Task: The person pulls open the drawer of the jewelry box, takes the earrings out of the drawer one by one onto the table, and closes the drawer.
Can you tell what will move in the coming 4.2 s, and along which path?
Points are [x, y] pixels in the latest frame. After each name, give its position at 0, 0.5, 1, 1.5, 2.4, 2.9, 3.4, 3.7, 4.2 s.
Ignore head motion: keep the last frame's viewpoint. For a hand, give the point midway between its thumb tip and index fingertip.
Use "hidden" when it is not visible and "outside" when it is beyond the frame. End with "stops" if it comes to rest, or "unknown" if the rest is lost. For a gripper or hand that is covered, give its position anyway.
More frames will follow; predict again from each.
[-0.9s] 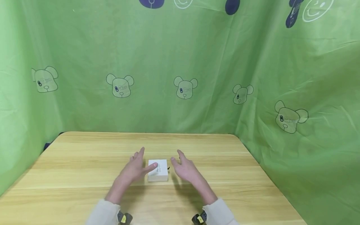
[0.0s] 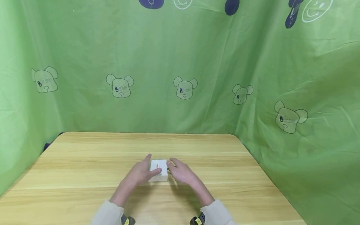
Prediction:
left hand: [164, 160] [165, 164] [165, 165] [165, 165] [167, 167] [168, 170] [169, 173] stops
right hand: [177, 159] [176, 161] [175, 168] [176, 169] [177, 172] [179, 172] stops

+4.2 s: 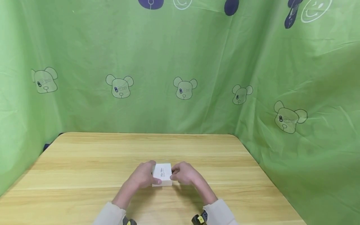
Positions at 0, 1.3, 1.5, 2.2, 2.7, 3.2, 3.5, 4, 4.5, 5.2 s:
left hand: [168, 173] [176, 171] [177, 172] [177, 172] [176, 172] [173, 173] stops

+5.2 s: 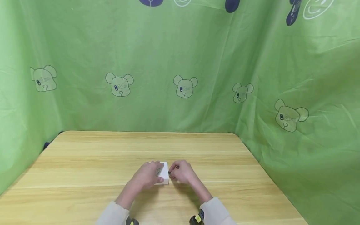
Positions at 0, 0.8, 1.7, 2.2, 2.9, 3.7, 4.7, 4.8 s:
right hand: [180, 173] [181, 172] [183, 172] [185, 171] [190, 171] [191, 171] [190, 168] [190, 166]

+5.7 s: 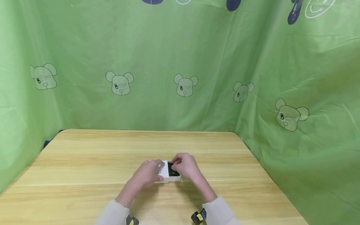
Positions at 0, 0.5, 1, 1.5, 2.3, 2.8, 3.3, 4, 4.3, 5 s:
right hand: [182, 164] [180, 168] [181, 170] [181, 173] [182, 173] [183, 173] [184, 173] [186, 173] stops

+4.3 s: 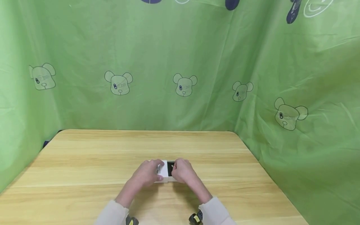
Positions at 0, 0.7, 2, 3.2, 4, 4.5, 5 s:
small silver stud earring: hidden hidden hidden [175, 163] [184, 160] [191, 160] [196, 163]
right hand: [185, 172] [187, 172] [185, 169] [185, 164] [194, 159] [201, 159] [205, 162]

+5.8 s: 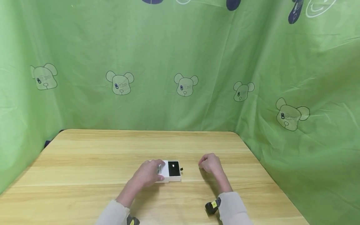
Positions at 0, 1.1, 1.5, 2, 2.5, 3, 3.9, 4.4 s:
right hand: [209, 165] [209, 163] [202, 158] [190, 160] [182, 164] [181, 165] [182, 168] [183, 169]

